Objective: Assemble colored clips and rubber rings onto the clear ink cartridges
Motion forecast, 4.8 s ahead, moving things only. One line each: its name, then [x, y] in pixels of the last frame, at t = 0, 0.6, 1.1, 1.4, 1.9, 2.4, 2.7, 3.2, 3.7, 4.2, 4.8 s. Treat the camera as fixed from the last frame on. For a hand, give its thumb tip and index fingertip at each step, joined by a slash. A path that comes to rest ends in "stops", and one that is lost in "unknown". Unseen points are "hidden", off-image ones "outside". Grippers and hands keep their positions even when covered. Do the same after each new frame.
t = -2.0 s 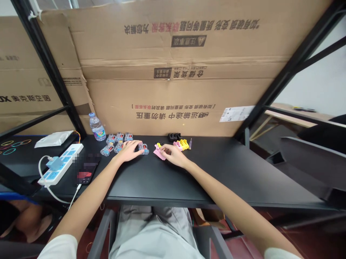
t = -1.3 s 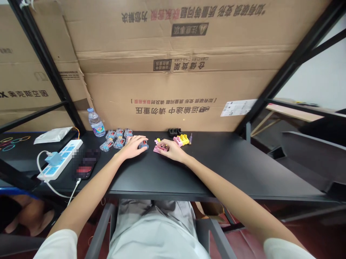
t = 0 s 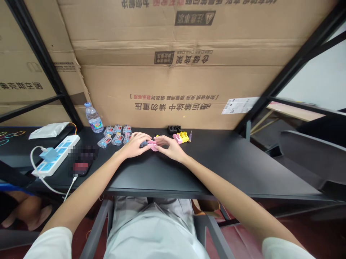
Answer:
pink plastic clip: [153, 145] [148, 140] [148, 144] [148, 144] [149, 146] [146, 144] [151, 146] [152, 148] stops
left hand: [152, 146]/[153, 143] [146, 138]/[148, 132] [148, 142]/[151, 139] [148, 143]/[150, 139] [149, 144]/[151, 141] [146, 142]/[149, 139] [151, 144]/[148, 146] [152, 146]/[151, 147] stops
right hand: [154, 147]/[153, 139] [166, 137]/[163, 136] [160, 146]/[155, 143] [156, 149]/[152, 149] [154, 151]/[151, 150] [154, 150]/[153, 150] [154, 146]/[154, 146] [154, 146]/[156, 143] [153, 146]/[156, 142] [153, 147]/[158, 144] [154, 146]/[158, 146]

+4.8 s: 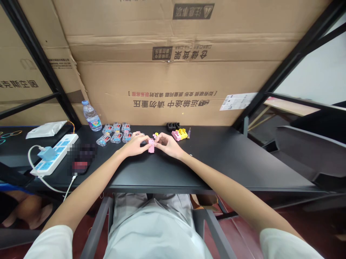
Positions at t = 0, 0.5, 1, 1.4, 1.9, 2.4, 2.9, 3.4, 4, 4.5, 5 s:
right hand: [153, 144]/[157, 143] [152, 144]/[155, 143] [153, 143]/[159, 141] [155, 139]/[158, 138] [159, 141]/[158, 142] [156, 146]/[154, 147] [155, 141]/[154, 139] [156, 142]/[153, 140] [155, 142]/[153, 140] [154, 143]/[153, 138] [155, 141]/[153, 136]

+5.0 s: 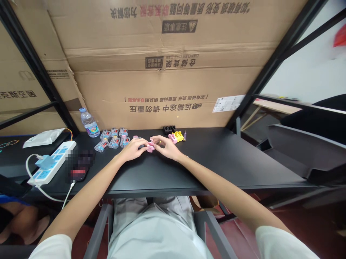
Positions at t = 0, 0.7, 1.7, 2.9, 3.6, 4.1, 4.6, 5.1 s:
left hand: [150, 147]/[151, 148] [148, 145]/[146, 148] [147, 142]/[148, 140] [147, 152]/[146, 136] stops
right hand: [152, 145]/[150, 140] [156, 142]/[153, 136] [152, 146]/[151, 145] [153, 144]/[155, 141] [150, 149]/[155, 145] [150, 148]/[154, 145] stops

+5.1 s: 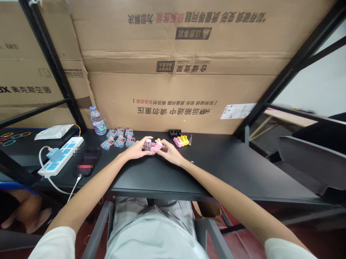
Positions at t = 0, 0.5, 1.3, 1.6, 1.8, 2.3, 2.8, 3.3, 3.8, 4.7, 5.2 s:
pink plastic clip: [157, 147] [159, 143] [159, 137] [159, 136] [160, 135] [158, 137] [148, 129] [149, 130] [151, 134] [148, 140] [155, 133]
clear ink cartridge: [148, 145] [154, 147] [153, 135] [154, 134] [154, 133] [153, 133] [144, 127] [146, 128] [147, 132] [144, 140] [152, 134]
left hand: [153, 154]/[154, 137] [151, 148]/[156, 140] [149, 140]/[147, 134] [151, 142]/[146, 129] [149, 140]/[144, 127] [151, 142]/[147, 129] [148, 135]/[147, 132] [149, 136]/[147, 133] [152, 141]/[148, 134] [147, 147]/[150, 141] [148, 150]/[150, 145]
right hand: [155, 150]/[157, 146] [160, 142]/[158, 138] [164, 137]/[164, 141] [162, 139]/[162, 143] [163, 139]/[162, 143] [161, 140]/[161, 144] [155, 146]/[155, 138] [155, 151]/[155, 141] [156, 148]/[152, 138] [152, 148]/[149, 140] [154, 146]/[153, 138]

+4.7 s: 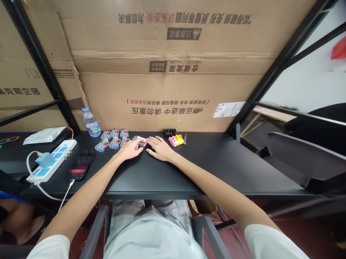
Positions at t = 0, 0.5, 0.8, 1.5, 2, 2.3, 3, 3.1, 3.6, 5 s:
pink plastic clip: [143, 141] [150, 134] [157, 133] stops
clear ink cartridge: [139, 141] [147, 135] [153, 133] stops
pink plastic clip: [172, 141] [172, 141] [172, 141] [172, 141] [171, 141] [159, 138] [145, 145] stops
clear ink cartridge: [124, 142] [124, 142] [124, 142] [129, 144] [133, 145] [136, 144] hidden hidden hidden hidden
left hand: [142, 148]/[145, 141] [143, 151]/[146, 146] [143, 151]/[145, 148] [136, 142]/[137, 137] [138, 147]/[139, 144] [144, 147]/[144, 137] [145, 152]/[147, 139] [145, 152]/[147, 139] [145, 152]/[147, 139] [147, 154]/[151, 141]
right hand: [147, 149]/[144, 141] [149, 146]/[148, 138] [156, 141]/[157, 138] [174, 133]/[172, 134] [171, 138]/[173, 143] [161, 135]/[162, 139] [154, 146]/[152, 146] [153, 148]/[151, 148] [151, 152]/[150, 152] [150, 146]/[151, 145]

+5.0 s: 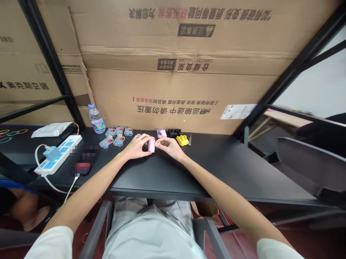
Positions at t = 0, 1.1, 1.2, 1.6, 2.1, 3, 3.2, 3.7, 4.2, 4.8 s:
right hand: [155, 145]/[156, 144] [154, 145]/[157, 141] [154, 146]/[156, 141] [158, 142]/[157, 139] [156, 148]/[153, 150] [156, 151]/[157, 150] [156, 151]/[157, 151] [156, 145]/[155, 144] [154, 146]/[156, 140] [156, 145]/[157, 138]

